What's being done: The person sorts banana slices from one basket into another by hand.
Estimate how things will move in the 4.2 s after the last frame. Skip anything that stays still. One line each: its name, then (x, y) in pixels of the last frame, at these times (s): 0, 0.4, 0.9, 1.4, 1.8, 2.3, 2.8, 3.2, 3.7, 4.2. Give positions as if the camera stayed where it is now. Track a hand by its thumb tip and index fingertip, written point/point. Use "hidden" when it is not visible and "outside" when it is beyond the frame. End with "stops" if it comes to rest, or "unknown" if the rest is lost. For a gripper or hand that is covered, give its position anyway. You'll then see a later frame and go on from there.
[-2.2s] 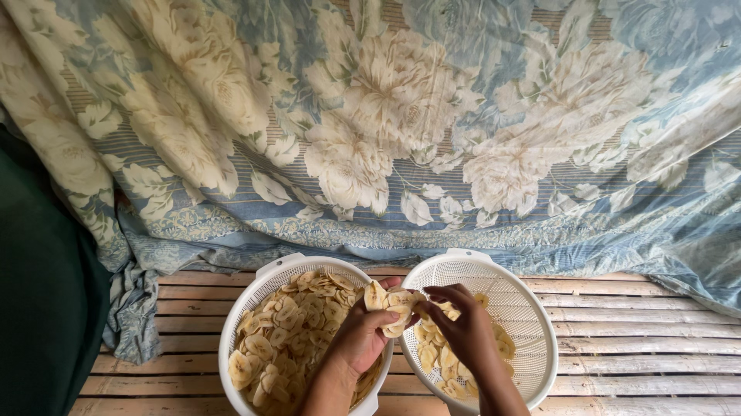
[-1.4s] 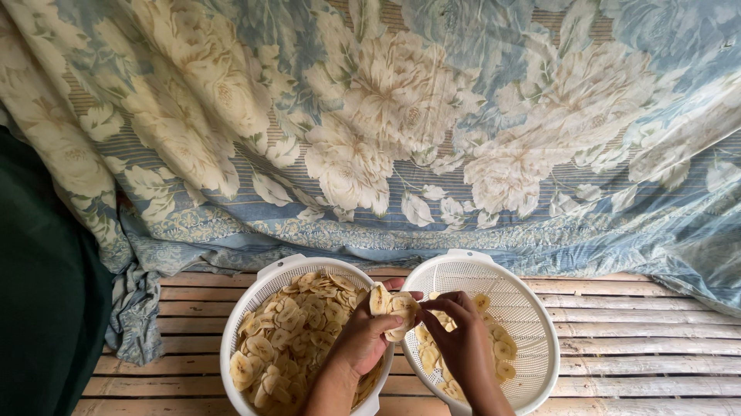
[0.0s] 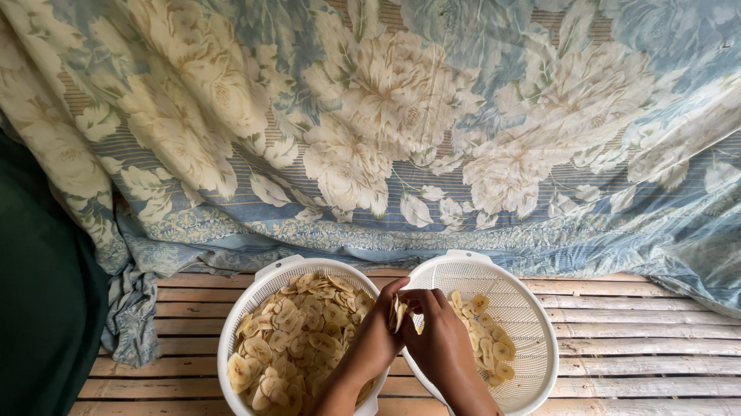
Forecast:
left hand: (414, 321)/(407, 281) (419, 322)/(413, 280) (405, 310)/(402, 280) (405, 309)/(403, 287) (405, 310)/(406, 289) (400, 311)/(407, 296) (406, 315)/(410, 297) (400, 312)/(405, 293) (407, 327)/(414, 299) (417, 328)/(419, 302)
right hand: (404, 320)/(407, 297) (421, 308)/(421, 294) (445, 296)/(442, 286) (414, 305)/(416, 292) (415, 305)/(418, 295) (428, 296)/(426, 290) (472, 282)/(467, 276) (448, 310)/(443, 295) (469, 295)/(461, 287) (467, 301)/(456, 293)

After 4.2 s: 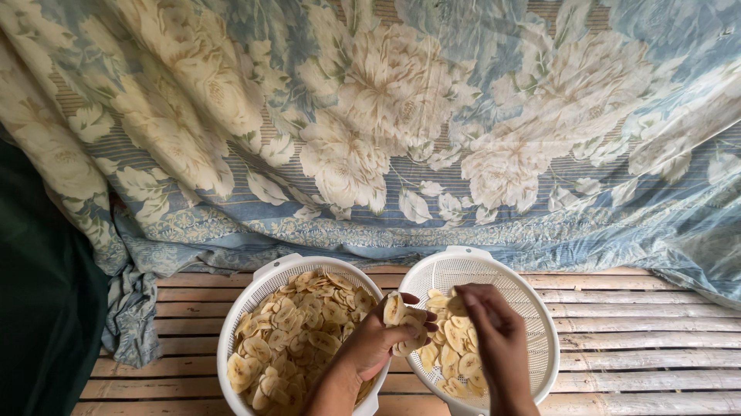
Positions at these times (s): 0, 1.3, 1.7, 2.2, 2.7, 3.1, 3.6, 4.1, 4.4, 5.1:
handful of banana slices: (402, 319) (407, 319) (404, 315) (405, 317) (395, 308) (397, 308) (397, 306) (395, 306) (389, 303) (401, 307)
left hand: (417, 329)/(419, 303) (418, 331)/(419, 298) (401, 336)/(419, 294) (412, 334)/(415, 293) (411, 318)/(406, 290) (414, 325)/(412, 293) (410, 326)/(407, 292) (408, 324)/(405, 288) (405, 316)/(401, 286) (409, 332)/(410, 281)
right hand: (467, 301)/(456, 294) (437, 317)/(435, 300) (417, 335)/(423, 321) (444, 318)/(449, 304) (426, 337)/(418, 318) (432, 327)/(427, 313) (425, 332)/(423, 318) (473, 302)/(477, 296) (424, 320)/(422, 308) (402, 329)/(407, 304)

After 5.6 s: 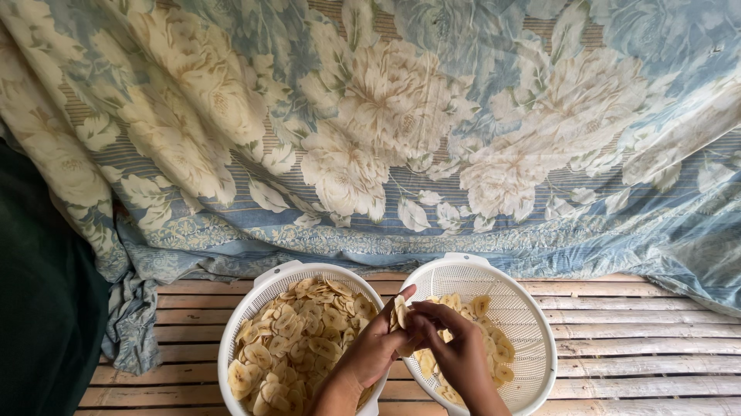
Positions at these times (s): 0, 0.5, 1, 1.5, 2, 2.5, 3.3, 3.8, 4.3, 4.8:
handful of banana slices: (401, 312) (403, 316) (402, 321) (401, 317) (397, 307) (383, 301) (380, 302) (396, 309) (398, 314) (400, 315)
left hand: (414, 324)/(415, 290) (411, 330)/(420, 293) (398, 310)/(414, 294) (399, 303)/(414, 299) (389, 299)/(400, 279) (379, 292)/(385, 275) (386, 294)/(390, 281) (407, 317)/(412, 295) (408, 320)/(414, 299) (407, 323)/(414, 303)
right hand: (418, 324)/(415, 306) (430, 317)/(426, 304) (437, 325)/(437, 300) (428, 318)/(426, 306) (426, 316)/(424, 298) (429, 304)/(428, 301) (450, 289)/(447, 287) (413, 316)/(412, 295) (411, 320)/(413, 307) (422, 320)/(416, 306)

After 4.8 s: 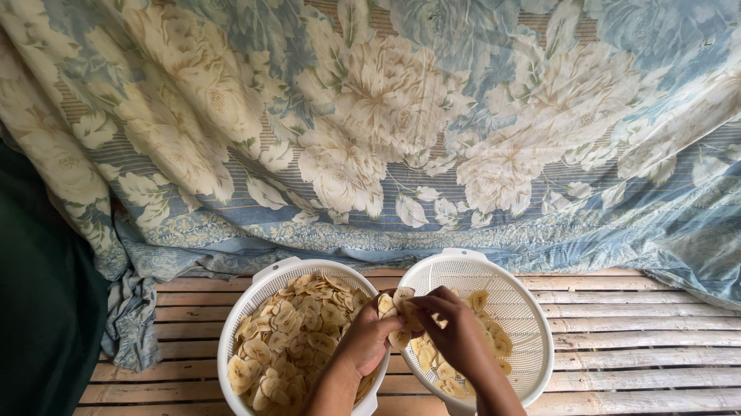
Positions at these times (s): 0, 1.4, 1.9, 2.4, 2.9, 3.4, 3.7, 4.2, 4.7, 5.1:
left hand: (403, 319)/(411, 299) (409, 310)/(415, 309) (406, 308)/(412, 308) (402, 325)/(405, 288) (407, 324)/(401, 281) (416, 322)/(419, 300) (415, 317)/(418, 305) (411, 316)/(413, 308) (404, 306)/(404, 300) (400, 300)/(402, 298)
right hand: (418, 316)/(412, 302) (446, 299)/(440, 290) (437, 306)/(433, 299) (420, 321)/(415, 311) (439, 303)/(438, 294) (441, 302)/(437, 296) (441, 300)/(436, 293) (462, 280)/(450, 283) (455, 295)/(449, 290) (423, 303)/(427, 291)

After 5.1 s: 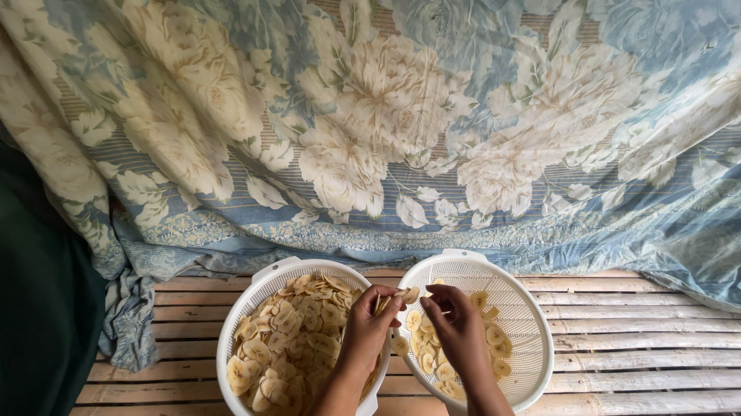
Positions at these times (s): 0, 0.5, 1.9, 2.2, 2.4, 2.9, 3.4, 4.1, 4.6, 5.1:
handful of banana slices: (396, 299) (394, 299) (392, 306) (395, 311) (386, 295) (393, 301) (395, 303) (392, 305) (403, 315) (397, 320)
left hand: (400, 299)/(402, 296) (396, 296)/(397, 295) (408, 307)/(411, 301) (412, 311)/(416, 309) (391, 295)/(394, 291) (400, 300)/(403, 294) (405, 303)/(402, 302) (405, 315)/(411, 295) (403, 331)/(421, 293) (391, 306)/(409, 287)
right hand: (424, 301)/(427, 289) (426, 303)/(426, 286) (423, 310)/(416, 306) (432, 309)/(423, 309) (452, 297)/(438, 300) (418, 302)/(416, 293) (458, 289)/(452, 289) (424, 316)/(424, 300) (428, 320)/(425, 310) (421, 328)/(422, 308)

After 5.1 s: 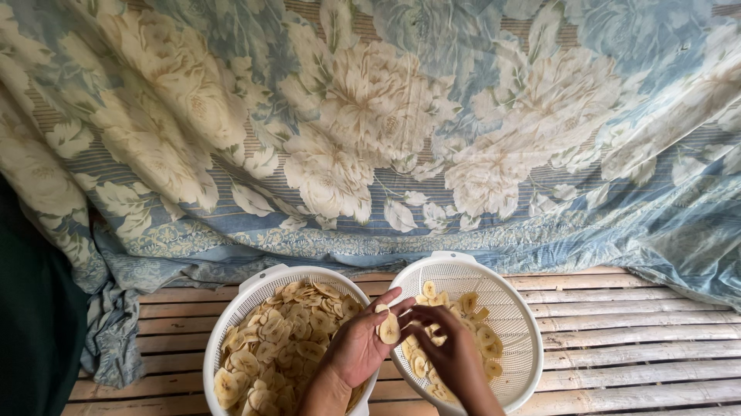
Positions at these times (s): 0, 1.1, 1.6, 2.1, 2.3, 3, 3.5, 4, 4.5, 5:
small clump of banana slices: hidden hidden hidden hidden hidden (317, 289) (314, 275) (403, 308) (405, 301) (406, 309)
left hand: (381, 312)/(400, 292) (385, 315)/(400, 289) (382, 305)/(397, 282) (381, 302)/(395, 277) (410, 313)/(421, 289) (312, 297)/(314, 284) (315, 265)/(320, 262) (408, 298)/(410, 294) (405, 307)/(417, 296) (403, 306)/(414, 296)
right hand: (413, 333)/(413, 312) (402, 330)/(400, 320) (405, 332)/(404, 318) (453, 311)/(452, 305) (431, 330)/(429, 317) (472, 313)/(464, 306) (437, 311)/(430, 304) (456, 296)/(448, 289) (414, 315)/(413, 296) (457, 301)/(455, 283)

